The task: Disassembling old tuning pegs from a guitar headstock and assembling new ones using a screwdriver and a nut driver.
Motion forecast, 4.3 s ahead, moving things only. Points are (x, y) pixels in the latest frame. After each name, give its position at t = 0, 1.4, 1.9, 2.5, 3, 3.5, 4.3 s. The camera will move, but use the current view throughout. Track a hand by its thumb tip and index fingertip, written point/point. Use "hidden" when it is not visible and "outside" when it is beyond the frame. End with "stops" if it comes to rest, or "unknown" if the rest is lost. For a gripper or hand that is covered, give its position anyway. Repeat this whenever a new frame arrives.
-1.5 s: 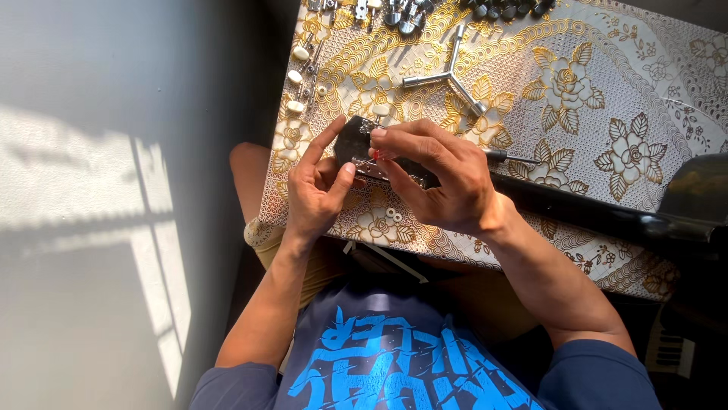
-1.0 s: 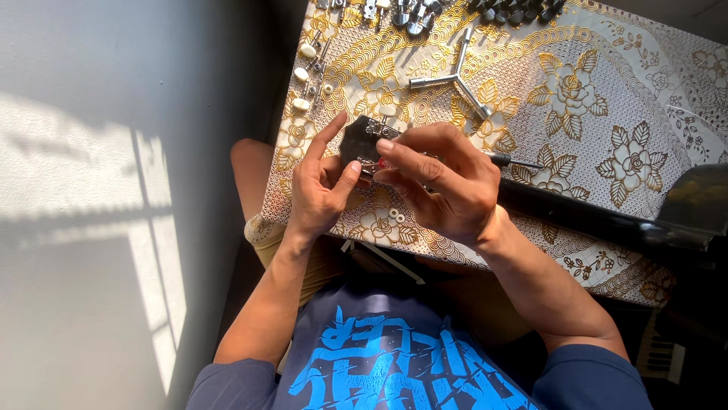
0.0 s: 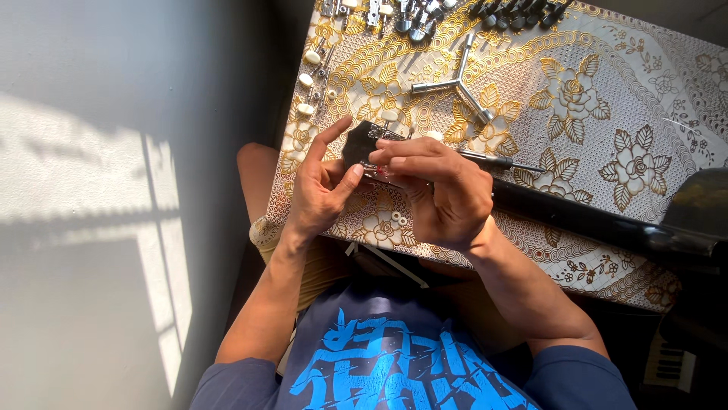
left hand: (355, 168)/(345, 124) (362, 169)/(363, 165) stops
right hand: (389, 172)/(386, 164) (388, 171)/(392, 165) (392, 171)/(389, 162) (389, 171)/(393, 164) (403, 175)/(400, 164) (387, 175)/(394, 165) (400, 165)/(400, 156)

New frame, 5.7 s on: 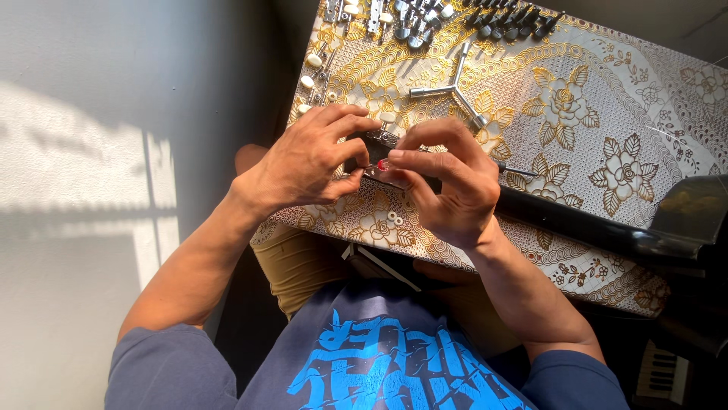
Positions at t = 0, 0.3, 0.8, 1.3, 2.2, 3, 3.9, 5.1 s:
right hand: (390, 165)/(393, 157) (391, 170)/(394, 158) (395, 163)/(399, 153) (398, 165)/(401, 156) (387, 170)/(399, 152) (397, 160)/(400, 151) (386, 168)/(398, 150) (430, 177)/(395, 174)

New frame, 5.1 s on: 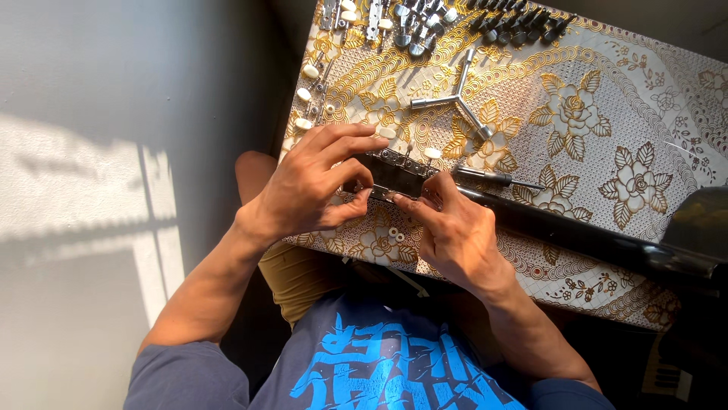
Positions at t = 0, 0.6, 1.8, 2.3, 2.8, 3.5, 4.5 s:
small screwdriver with clear and red handle: hidden hidden (463, 223) (442, 207) (444, 203) (435, 194) (436, 204)
left hand: (369, 185)/(369, 185) (308, 144)/(302, 143) (408, 212)/(411, 193) (415, 204)/(412, 197) (415, 205)/(410, 196) (411, 202)/(409, 195) (409, 198)/(406, 196)
right hand: (430, 203)/(393, 199) (429, 207)/(390, 202) (462, 228)/(482, 223) (437, 209)/(463, 205) (444, 206)/(472, 204) (447, 214)/(449, 207) (440, 223)/(453, 216)

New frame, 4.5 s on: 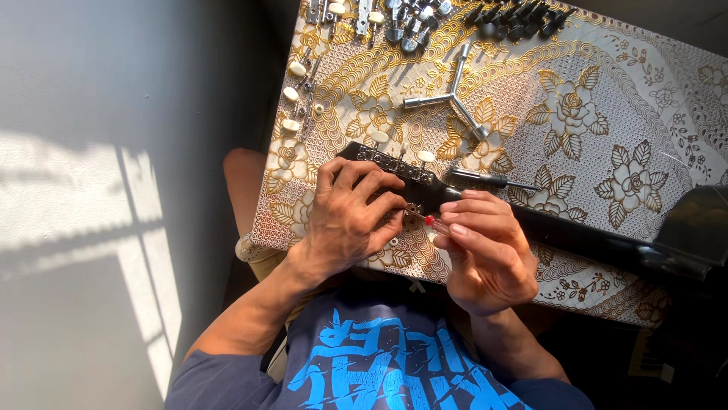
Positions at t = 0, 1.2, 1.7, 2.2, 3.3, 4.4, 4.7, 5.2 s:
right hand: (434, 239)/(447, 232) (447, 242)/(445, 233) (435, 246)/(446, 236) (445, 238)/(464, 231) (439, 239)/(456, 232) (445, 240)/(460, 236) (448, 237)/(464, 230) (411, 218)/(421, 192)

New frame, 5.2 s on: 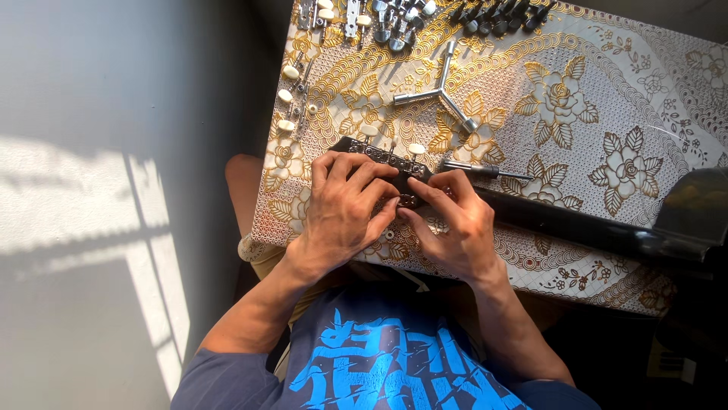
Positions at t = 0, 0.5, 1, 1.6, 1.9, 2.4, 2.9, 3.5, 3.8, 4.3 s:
metal tuner mounting plate: (404, 200) (404, 200) (404, 200) (380, 202) (269, 120) (275, 82) (283, 81) (276, 80) stops
left hand: (396, 196)/(391, 196) (279, 144)/(277, 144) (292, 147)/(291, 139) (349, 207)/(357, 207) (264, 145)/(259, 140) (273, 98)/(266, 91) (282, 105)/(275, 95) (272, 97)/(268, 90) (275, 102)/(273, 90) (277, 110)/(272, 92)
right hand: (402, 207)/(410, 181) (399, 200)/(401, 189) (404, 203)/(402, 188) (400, 214)/(400, 192) stops

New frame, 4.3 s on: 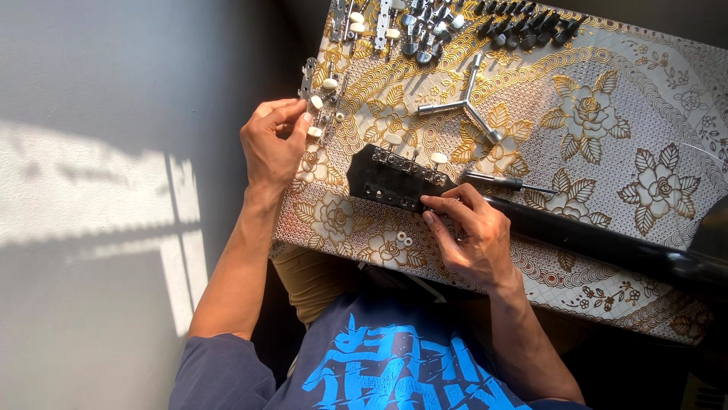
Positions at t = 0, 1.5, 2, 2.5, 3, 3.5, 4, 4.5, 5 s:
small screwdriver with clear and red handle: hidden hidden hidden (539, 160) (562, 165) stops
black-handled screwdriver: (508, 183) (508, 183) (508, 183) (508, 183) (490, 179) (461, 163) (413, 137) (398, 135) hidden
left hand: (306, 116)/(302, 99) (334, 133)/(321, 91) (394, 172)/(392, 141) (394, 165)/(390, 143) (389, 165)/(392, 139) (384, 163)/(394, 126) (391, 162)/(396, 143) (390, 162)/(394, 150) (390, 160)/(392, 153)
right hand: (427, 213)/(424, 202) (430, 211)/(425, 202) (466, 215)/(441, 185) (543, 152)/(534, 155) (479, 180)/(479, 171) (580, 110)/(552, 155) (475, 75)/(477, 134) (434, 87)/(440, 142) (416, 91)/(398, 125)

